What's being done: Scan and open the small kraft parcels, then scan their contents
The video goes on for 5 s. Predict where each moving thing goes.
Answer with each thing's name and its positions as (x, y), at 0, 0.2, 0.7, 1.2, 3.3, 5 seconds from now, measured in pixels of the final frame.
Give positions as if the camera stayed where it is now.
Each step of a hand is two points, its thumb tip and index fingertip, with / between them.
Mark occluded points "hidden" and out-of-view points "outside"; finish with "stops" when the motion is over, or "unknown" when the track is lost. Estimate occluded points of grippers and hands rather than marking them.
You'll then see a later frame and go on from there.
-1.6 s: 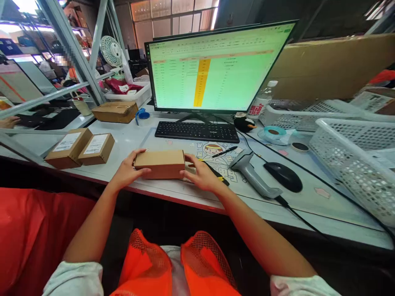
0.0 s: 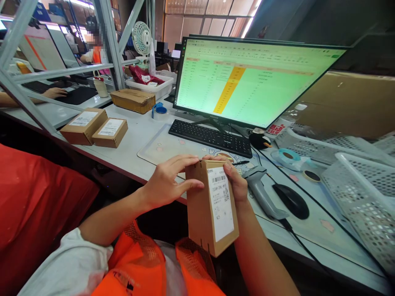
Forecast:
kraft SAPPHO mailer box: (212, 206) (213, 208) (198, 206) (196, 199) (171, 157) (199, 188)
left hand: (205, 186)/(203, 162) (207, 189)/(200, 167) (196, 177)/(196, 161) (191, 163)/(190, 162) (137, 236)/(128, 248) (178, 193)/(194, 165)
right hand: (224, 162)/(215, 161) (225, 164)/(216, 162) (216, 168)/(202, 159) (211, 160)/(196, 164) (171, 132)/(172, 140) (226, 278)/(244, 246)

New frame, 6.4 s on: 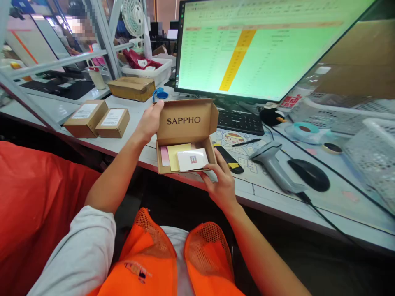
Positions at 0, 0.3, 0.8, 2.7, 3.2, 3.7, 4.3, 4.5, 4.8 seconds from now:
kraft SAPPHO mailer box: (186, 143) (181, 153) (187, 129) outside hidden hidden hidden hidden hidden
small white product box: (193, 160) (194, 164) hidden hidden hidden (196, 136) (184, 137) stops
pink and yellow card: (171, 156) (173, 166) hidden hidden hidden hidden (178, 117) stops
left hand: (163, 97)/(166, 107) (146, 110)/(154, 113) (175, 115)/(160, 107) unknown
right hand: (202, 171)/(202, 168) (205, 175)/(210, 170) (214, 138)/(200, 139) unknown

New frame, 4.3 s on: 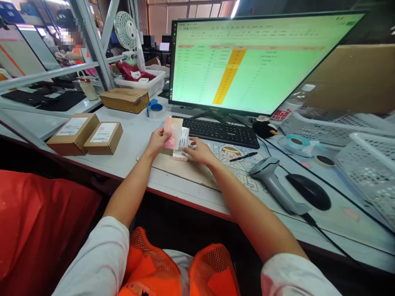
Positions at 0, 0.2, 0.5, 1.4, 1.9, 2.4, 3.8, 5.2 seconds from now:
small white product box: (180, 155) (180, 155) (180, 155) (200, 154) (190, 148) (192, 149) (191, 149) (209, 142)
pink and yellow card: (173, 133) (172, 131) (173, 134) hidden hidden hidden hidden (193, 145)
grey barcode scanner: (276, 185) (276, 185) (276, 185) (276, 185) (267, 176) (235, 170) (258, 165) (285, 182)
left hand: (175, 132)/(172, 130) (174, 130)/(172, 128) (172, 129)/(169, 127) (194, 143)/(197, 145) (190, 146)/(187, 143) (190, 147)/(187, 144) (190, 147)/(188, 144) (184, 147)/(177, 141)
right hand: (183, 148)/(188, 140) (182, 141)/(184, 138) (182, 139)/(183, 138) (194, 166)/(202, 146) (260, 182)/(278, 175) (235, 182)/(236, 182) (255, 172)/(261, 170) (214, 148)/(211, 145)

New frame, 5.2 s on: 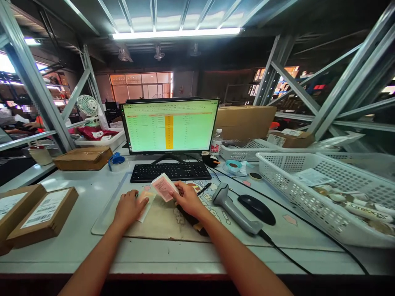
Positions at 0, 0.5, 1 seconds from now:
left hand: (146, 197)/(140, 192) (144, 203)/(135, 192) (140, 204)/(133, 192)

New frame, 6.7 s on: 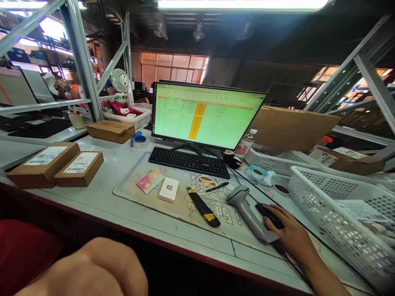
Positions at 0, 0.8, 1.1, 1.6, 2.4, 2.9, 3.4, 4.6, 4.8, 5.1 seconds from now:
small white product box: (169, 190) (169, 190) (167, 189) (166, 192) (164, 201) (164, 201) (164, 201) (188, 225) (200, 232) (227, 244)
pink and yellow card: (150, 181) (150, 181) (150, 181) (150, 189) (152, 196) (164, 192) (168, 199) outside hidden outside
small printed sachet: hidden hidden hidden hidden hidden hidden (163, 165) (161, 218) (161, 223) (180, 224)
right hand: (264, 216)/(261, 206) (195, 197)/(194, 179) (166, 202)/(166, 179) (164, 206)/(166, 181) (173, 188)/(176, 186) (177, 188)/(179, 184) (174, 189)/(177, 187) (190, 225)/(193, 206) (209, 236)/(213, 217) (240, 251)/(236, 235)

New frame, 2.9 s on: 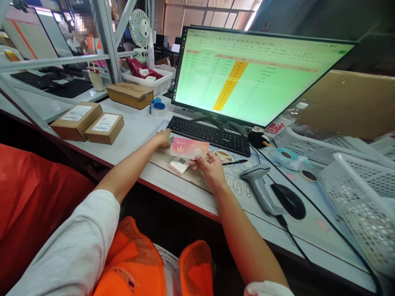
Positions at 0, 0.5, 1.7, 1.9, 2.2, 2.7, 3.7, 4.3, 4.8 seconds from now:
small white product box: (180, 165) (180, 165) (202, 187) (213, 194) (238, 207) (217, 196) (252, 174) outside outside
pink and yellow card: (189, 149) (193, 156) (206, 224) (214, 243) (229, 224) (224, 190) (241, 149) outside outside
small printed sachet: hidden (183, 133) (177, 177) (177, 180) (195, 184) (196, 177) hidden outside outside
left hand: (171, 149)/(170, 132) (185, 139)/(183, 131) (186, 178)/(181, 160) (188, 180)/(182, 161) (205, 185)/(196, 162) (202, 177)/(198, 160) (241, 151)/(230, 153) outside outside
right hand: (195, 155)/(197, 153) (192, 157)/(194, 156) (204, 186)/(209, 173) (221, 197)/(227, 184) (251, 213)/(248, 202) (228, 197)/(229, 187) (265, 176)/(267, 163) outside outside

